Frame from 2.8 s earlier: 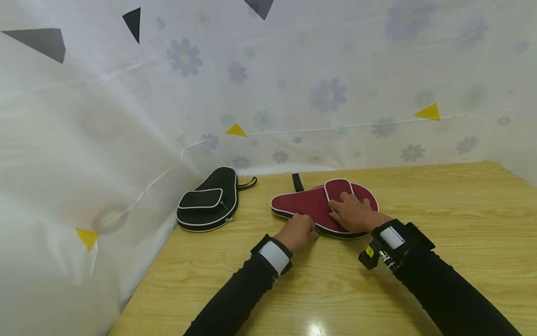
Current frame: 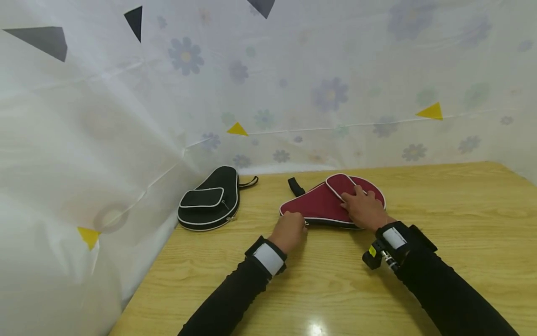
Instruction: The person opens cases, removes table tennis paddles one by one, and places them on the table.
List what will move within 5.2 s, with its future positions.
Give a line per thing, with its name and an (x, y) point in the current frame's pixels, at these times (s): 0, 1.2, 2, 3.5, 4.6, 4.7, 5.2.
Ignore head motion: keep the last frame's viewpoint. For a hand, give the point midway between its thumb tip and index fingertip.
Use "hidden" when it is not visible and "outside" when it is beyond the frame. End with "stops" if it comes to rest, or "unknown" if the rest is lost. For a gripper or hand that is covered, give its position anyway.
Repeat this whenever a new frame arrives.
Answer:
maroon paddle case with white trim: (334, 201) (341, 199) (343, 197) (345, 195) (338, 197) stops
right hand: (345, 204) (311, 201) (308, 202) (307, 202) (311, 221) (312, 220) (317, 223)

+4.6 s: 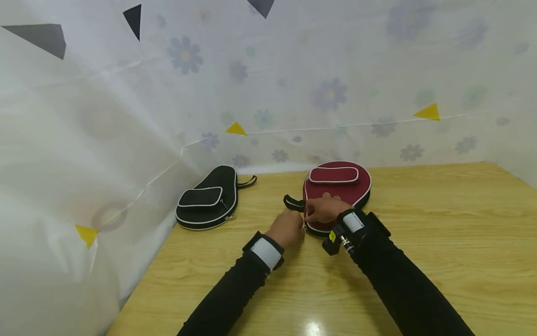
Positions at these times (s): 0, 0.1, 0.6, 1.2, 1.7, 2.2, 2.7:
maroon paddle case with white trim: (336, 196) (336, 196) (333, 195) (330, 197) (329, 199) (327, 202) (323, 198)
left hand: (301, 232) (301, 232) (304, 231) (306, 233) (308, 236) (311, 238) (311, 189)
right hand: (310, 220) (311, 220) (315, 222) (319, 225) (319, 224) (354, 188) (317, 168)

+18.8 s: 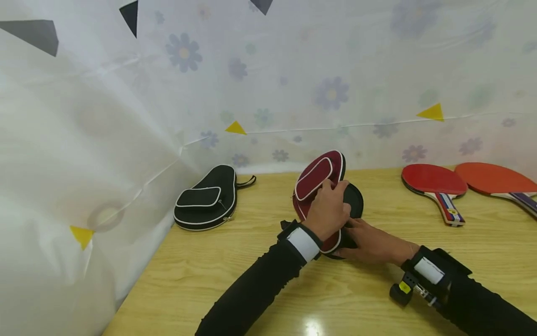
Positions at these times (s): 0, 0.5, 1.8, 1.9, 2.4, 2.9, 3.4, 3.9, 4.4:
left hand: (349, 192) (358, 216) (309, 216) (309, 218) (306, 225) (309, 225) (305, 216) stops
right hand: (336, 238) (360, 242) (321, 254) (324, 252) (334, 247) (343, 244) (350, 239) (347, 231) (356, 222)

